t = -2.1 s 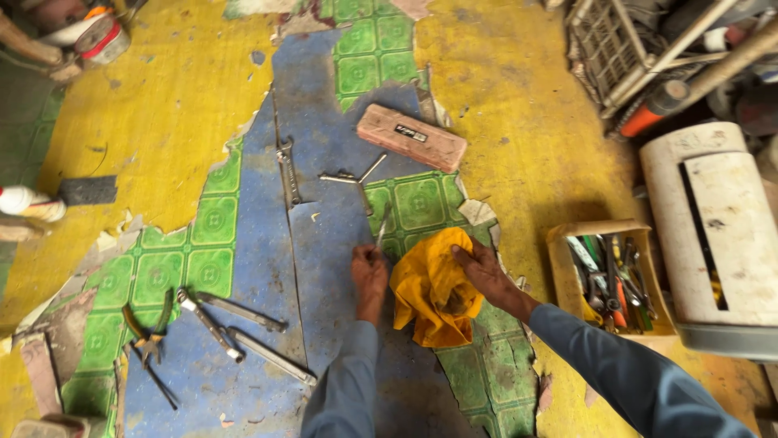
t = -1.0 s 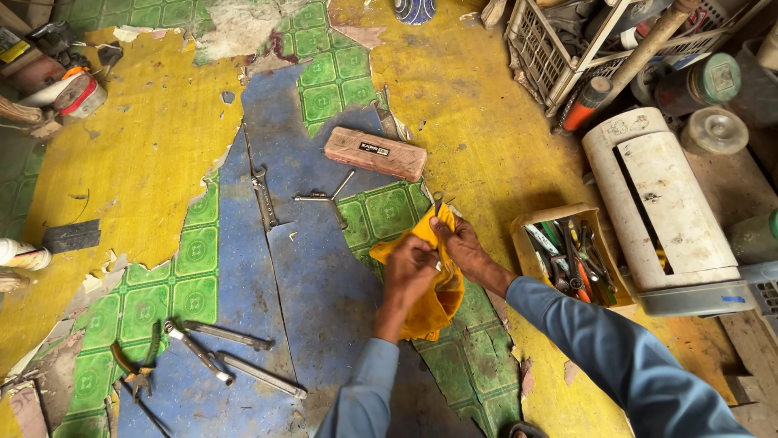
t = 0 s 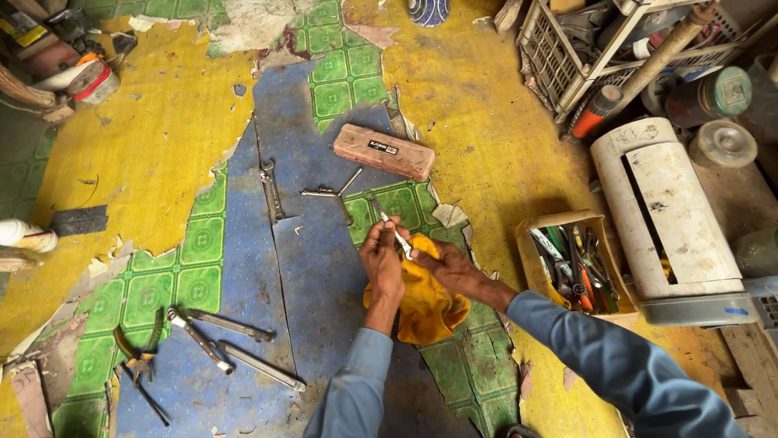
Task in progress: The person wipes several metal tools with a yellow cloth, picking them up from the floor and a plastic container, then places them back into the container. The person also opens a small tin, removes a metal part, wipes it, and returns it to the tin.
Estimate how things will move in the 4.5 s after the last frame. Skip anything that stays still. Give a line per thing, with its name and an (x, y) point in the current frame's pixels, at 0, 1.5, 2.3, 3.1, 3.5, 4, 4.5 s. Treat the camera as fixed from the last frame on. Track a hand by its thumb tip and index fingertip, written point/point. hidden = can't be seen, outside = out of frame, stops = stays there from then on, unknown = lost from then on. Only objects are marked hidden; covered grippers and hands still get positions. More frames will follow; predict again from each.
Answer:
yellow cloth: (423, 302) (430, 325) outside outside outside outside outside
small combination wrench: (397, 236) (404, 276) outside outside outside outside outside
left hand: (390, 222)/(399, 218) (374, 278)/(370, 290) unknown
right hand: (415, 252)/(413, 247) (443, 272)/(421, 254) outside/(163, 64) outside outside outside outside

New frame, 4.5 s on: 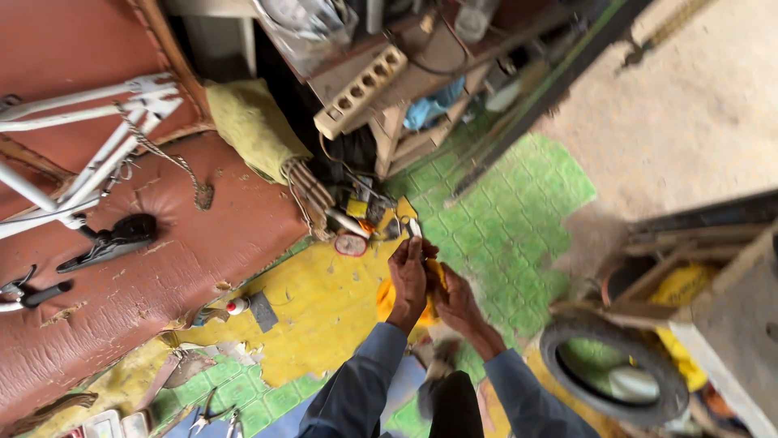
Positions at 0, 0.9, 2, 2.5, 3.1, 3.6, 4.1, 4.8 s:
yellow cloth: (407, 299) (419, 257) (379, 345) (363, 340) (371, 331) stops
small combination wrench: (416, 236) (381, 215) (364, 302) (390, 239) (372, 198) (363, 198) (365, 201) (363, 212)
oval tin with red-rimmed lid: (350, 245) (350, 245) (350, 245) (350, 245) (350, 245) (350, 245) (350, 245) (356, 219)
left hand: (414, 240)/(428, 249) (393, 239)/(398, 243) (395, 313)/(395, 320) (379, 321)/(376, 325) (350, 316)/(349, 319) stops
right hand: (433, 281)/(427, 270) (400, 246)/(393, 244) (384, 301)/(386, 308) (400, 229)/(399, 231) (378, 185)/(377, 186) (369, 191)/(374, 185) (369, 196)/(374, 189) (359, 235)/(352, 215)

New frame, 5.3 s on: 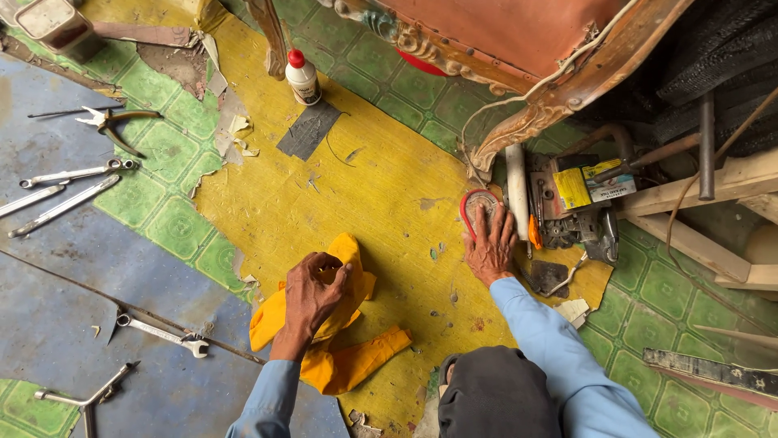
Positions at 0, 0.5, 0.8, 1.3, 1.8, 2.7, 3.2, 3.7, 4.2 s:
oval tin with red-rimmed lid: (481, 213) (477, 211) (477, 229) (551, 275) (629, 258) (614, 243) (616, 264) stops
right hand: (467, 235)/(480, 205) (461, 234)/(488, 197) (459, 249)/(486, 215) (524, 293)/(567, 267) (594, 270)/(645, 251) (599, 228)/(616, 230) (606, 164)/(639, 173) (590, 133)/(595, 120) (601, 122)/(600, 120)

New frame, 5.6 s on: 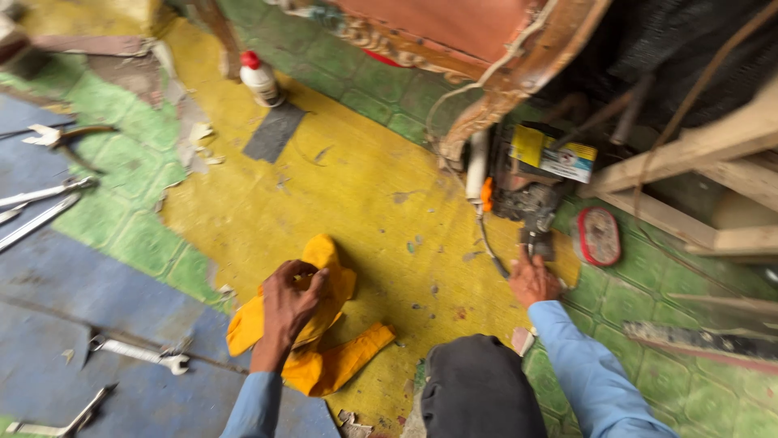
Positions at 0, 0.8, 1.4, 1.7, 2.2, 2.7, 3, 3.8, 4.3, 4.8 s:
yellow cloth: (314, 324) (336, 309) (331, 269) (341, 281) (329, 297) (337, 298) (338, 293) stops
small metal socket: (170, 352) (170, 352) (170, 352) (170, 352) (178, 329) (243, 293) (291, 266) (285, 260) (293, 258) (301, 257)
left hand: (324, 271)/(313, 273) (352, 231)/(350, 229) (214, 301)/(212, 292) (207, 341)/(196, 328) (195, 319)/(194, 317) (298, 263)/(295, 264) (305, 251)/(303, 251) (289, 249)/(288, 246) (299, 250)/(297, 247) (309, 251)/(304, 248)
right hand: (516, 263)/(525, 242) (383, 251)/(371, 234) (315, 213)/(317, 218) (328, 231)/(331, 220) (306, 256)/(302, 246) (308, 243)/(309, 245) (332, 228)/(318, 233) (320, 234)/(313, 232) (327, 231)/(316, 229) (331, 231)/(318, 230)

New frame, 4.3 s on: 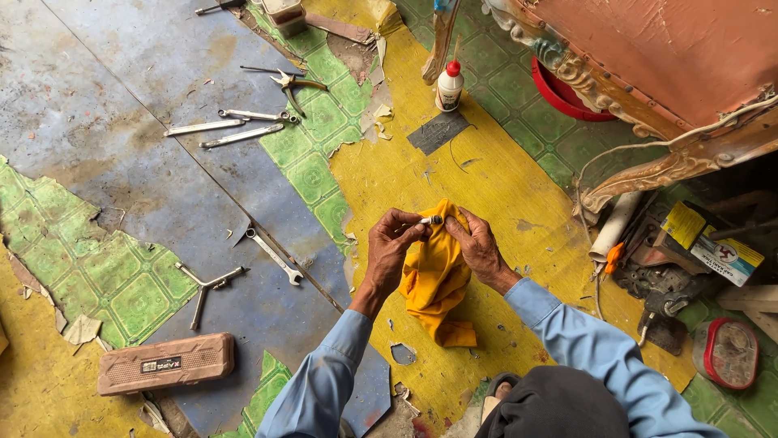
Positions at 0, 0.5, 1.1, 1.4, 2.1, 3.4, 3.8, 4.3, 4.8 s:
small metal socket: (432, 220) (436, 223) (427, 226) (423, 219) (438, 233) stops
left hand: (420, 225)/(418, 222) (425, 229)/(423, 225) (423, 229)/(424, 219) (419, 227)/(424, 225) (427, 231)/(430, 234) (422, 232)/(432, 230) (431, 239)/(436, 229) stops
right hand: (448, 219)/(437, 215) (450, 221)/(438, 217) (442, 232)/(438, 229) (448, 229)/(442, 223) (444, 232)/(443, 221) (447, 236)/(448, 228) (449, 237)/(450, 229) stops

